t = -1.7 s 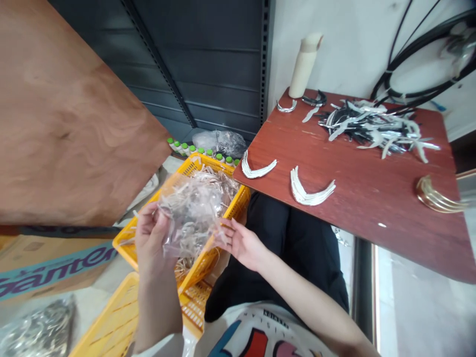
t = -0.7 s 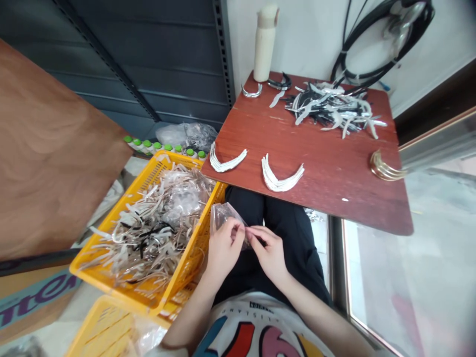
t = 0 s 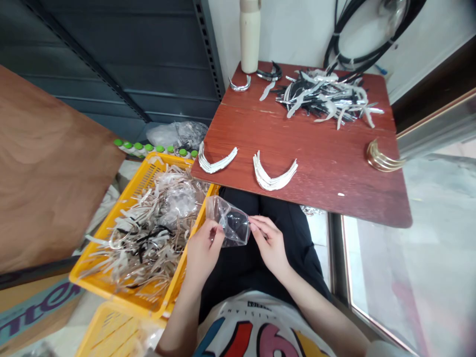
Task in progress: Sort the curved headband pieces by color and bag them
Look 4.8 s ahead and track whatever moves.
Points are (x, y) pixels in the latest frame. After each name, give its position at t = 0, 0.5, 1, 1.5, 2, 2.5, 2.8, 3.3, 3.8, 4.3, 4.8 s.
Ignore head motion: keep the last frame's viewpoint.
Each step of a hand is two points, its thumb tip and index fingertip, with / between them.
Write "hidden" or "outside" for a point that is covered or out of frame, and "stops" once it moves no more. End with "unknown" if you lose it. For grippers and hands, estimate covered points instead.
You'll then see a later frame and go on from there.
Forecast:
stack of silver curved pieces: (271, 182) (271, 182) (270, 184) (270, 184) (270, 185) (270, 185) (270, 186) (269, 187) (267, 190) (271, 194) (256, 245)
left hand: (222, 227)/(221, 235) (234, 223)/(235, 230) (235, 223)/(235, 230) (235, 223)/(236, 230) (236, 223)/(236, 230) (236, 223)/(236, 230) (236, 223)/(236, 230) (235, 223)/(236, 230) (234, 225)/(231, 216) (232, 227)/(235, 222) (238, 230)/(232, 213)
right hand: (254, 226)/(246, 219) (272, 194)/(272, 190) (272, 190)/(272, 187) (271, 191)/(269, 188) (271, 192)/(271, 184) (270, 190)/(273, 182) (271, 189)/(273, 183) (269, 191)/(271, 183) (269, 194)/(269, 191) (271, 200)/(268, 195) (262, 251)/(261, 249)

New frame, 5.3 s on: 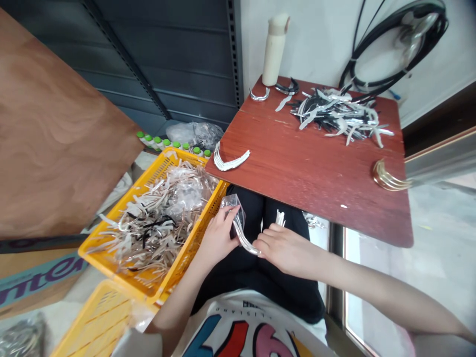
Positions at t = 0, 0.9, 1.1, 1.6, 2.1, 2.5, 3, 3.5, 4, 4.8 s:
clear zip bag: (233, 211) (230, 213) (229, 213) (231, 214) (231, 217) (232, 216) (231, 216) (232, 216) (223, 227) (224, 222)
stack of silver curved pieces: (253, 249) (245, 228) (244, 227) (248, 226) (247, 230) (248, 231) (247, 231) (247, 232) (242, 232) (232, 229)
left hand: (237, 234)/(240, 208) (238, 239)/(244, 215) (237, 234)/(239, 211) (236, 235)/(240, 211) (235, 236)/(239, 214) (238, 234)/(239, 214) (238, 236)/(238, 213) (235, 239)/(238, 214) (237, 240)/(238, 216) (239, 245)/(244, 219)
right hand: (261, 252)/(263, 254) (247, 232)/(245, 229) (244, 230)/(239, 223) (257, 219)/(258, 224) (254, 220)/(255, 229) (256, 222)/(254, 227) (256, 222)/(253, 223) (254, 224)/(254, 227) (242, 230)/(242, 234) (240, 232)/(242, 239)

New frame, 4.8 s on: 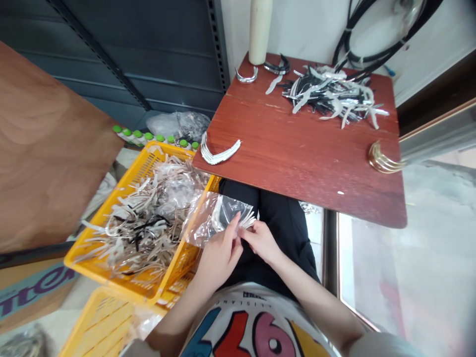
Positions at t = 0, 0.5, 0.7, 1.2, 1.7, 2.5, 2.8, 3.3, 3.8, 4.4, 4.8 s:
clear zip bag: (218, 219) (215, 225) (217, 224) (221, 223) (214, 232) (161, 234) (163, 233) (184, 239) (187, 236) (198, 230) (209, 232)
stack of silver curved pieces: (227, 226) (216, 230) (208, 232) (208, 242) (213, 243) hidden hidden hidden hidden hidden hidden
left hand: (236, 242)/(239, 215) (236, 239)/(239, 214) (236, 240)/(240, 214) (246, 239)/(250, 219) (201, 212)/(210, 208) (142, 226)/(149, 232) (142, 230)/(147, 238) (166, 230)/(173, 240) (180, 227)/(182, 236) (188, 227)/(192, 228) (188, 229)/(193, 231)
right hand: (236, 228)/(239, 235) (236, 232)/(236, 237) (238, 231)/(236, 223) (245, 208)/(243, 210) (209, 219)/(207, 222) (139, 233)/(146, 231) (158, 232)/(162, 232) (184, 231)/(187, 231) (192, 229)/(194, 227) (206, 228)/(207, 228) (219, 231)/(224, 228)

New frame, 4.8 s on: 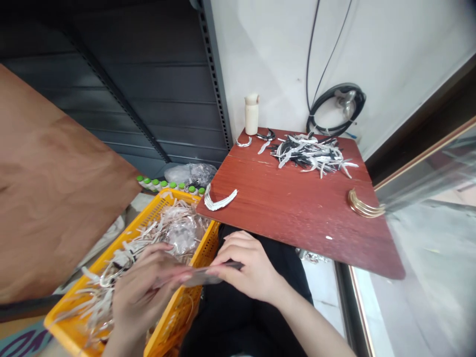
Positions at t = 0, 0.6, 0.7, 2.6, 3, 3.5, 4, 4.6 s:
clear zip bag: (201, 276) (183, 273) (178, 272) outside hidden hidden hidden hidden
thin silver curved piece: hidden hidden hidden hidden hidden hidden (312, 174) (292, 223)
left hand: (185, 272)/(188, 274) (157, 269)/(159, 273) (152, 269)/(152, 274) outside (176, 282)/(177, 270) (259, 229)/(266, 219) (260, 225)/(261, 210) (287, 226)/(289, 223)
right hand: (209, 274)/(213, 272) (203, 262)/(208, 266) (202, 260)/(201, 262) (176, 303)/(174, 296) (268, 221)/(262, 216) (312, 169)/(311, 168) (323, 173)/(322, 174) (335, 178)/(337, 176)

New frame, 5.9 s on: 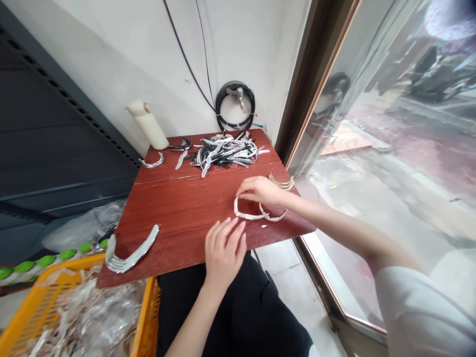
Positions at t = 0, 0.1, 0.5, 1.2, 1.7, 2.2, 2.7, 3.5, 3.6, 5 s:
thin silver curved piece: (245, 215) (235, 229) (210, 249) (202, 249) (199, 252) (194, 253) (186, 255) (190, 252) (190, 251) (193, 248)
thin silver curved piece: hidden hidden hidden (254, 140) (204, 200) (196, 241) (190, 253) (193, 250) (193, 249) (195, 247)
left hand: (241, 237)/(244, 224) (228, 240)/(229, 227) (212, 251)/(215, 246) (205, 250)/(207, 248) (205, 251)/(200, 243) (200, 252)/(186, 242) (198, 251)/(188, 244) (196, 251)/(197, 247) stops
right hand: (239, 196)/(237, 198) (228, 208)/(226, 210) (216, 187)/(212, 186) (254, 151)/(254, 153) (201, 194)/(204, 197) (190, 234)/(196, 233) (191, 225)/(193, 227) (203, 166)/(208, 172) (202, 165)/(207, 171) (251, 148)/(251, 147)

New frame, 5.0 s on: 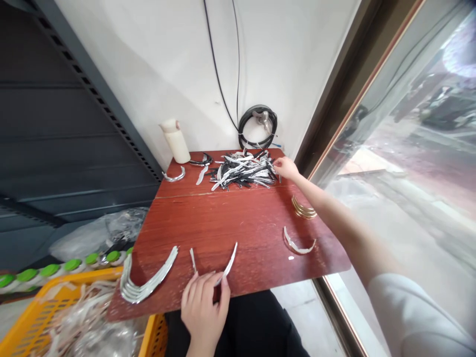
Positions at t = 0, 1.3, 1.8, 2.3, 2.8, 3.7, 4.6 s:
wavy silver piece: (202, 175) hidden (198, 157) (230, 189) (232, 213) stops
wavy silver piece: (223, 178) (223, 178) (223, 178) (224, 178) (225, 177) (224, 194) (228, 213)
right hand: (274, 168)/(272, 167) (195, 178)/(197, 180) (200, 128)/(201, 127) (205, 192)/(202, 192) (228, 174)/(226, 172) (228, 190)/(225, 189) (276, 173)/(279, 170)

